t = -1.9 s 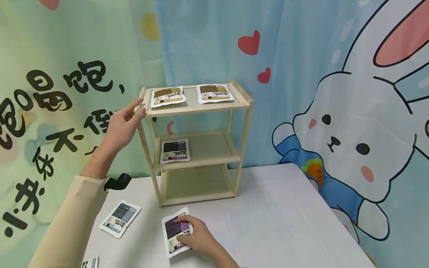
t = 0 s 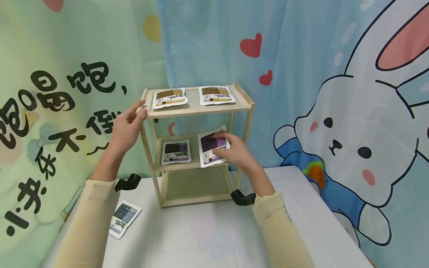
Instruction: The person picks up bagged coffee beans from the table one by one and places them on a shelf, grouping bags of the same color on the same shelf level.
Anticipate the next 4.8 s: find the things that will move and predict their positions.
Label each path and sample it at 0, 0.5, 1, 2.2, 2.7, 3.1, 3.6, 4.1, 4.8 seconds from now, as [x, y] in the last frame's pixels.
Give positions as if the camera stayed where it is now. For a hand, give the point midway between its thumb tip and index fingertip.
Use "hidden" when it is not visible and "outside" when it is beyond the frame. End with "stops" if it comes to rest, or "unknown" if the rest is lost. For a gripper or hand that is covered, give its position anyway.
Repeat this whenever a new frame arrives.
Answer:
left hand: [165, 106] [165, 107] [165, 107] [164, 108] [165, 107] [165, 107] [165, 107] [164, 107] [139, 156]
right hand: [228, 142] [226, 140] [227, 141] [231, 143] [226, 144] [227, 121] [261, 92] [259, 99] [259, 99]

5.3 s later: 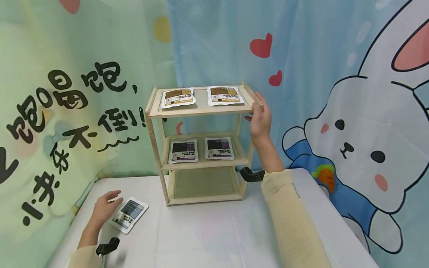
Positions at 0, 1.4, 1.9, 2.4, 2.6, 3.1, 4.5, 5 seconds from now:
blue and white coffee bag: [129, 214] [144, 222] [168, 225] [184, 212] [187, 204] [188, 189] stops
left hand: [143, 191] [165, 208] [187, 212] [202, 201] [205, 194] [207, 181] stops

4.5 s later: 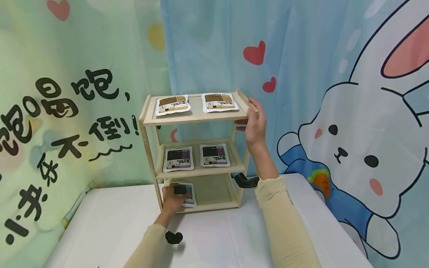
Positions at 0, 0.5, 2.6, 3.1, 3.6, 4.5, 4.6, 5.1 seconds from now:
blue and white coffee bag: outside outside hidden hidden hidden [149, 234] [154, 232] [169, 229]

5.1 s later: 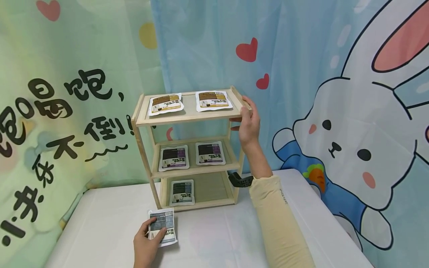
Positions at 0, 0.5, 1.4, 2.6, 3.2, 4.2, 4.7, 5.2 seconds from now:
blue and white coffee bag: [162, 227] [176, 221] [193, 207] [212, 187] [215, 186] stops
left hand: [178, 216] [191, 209] [207, 198] [224, 178] [228, 179] [230, 184] [226, 184] [221, 185]

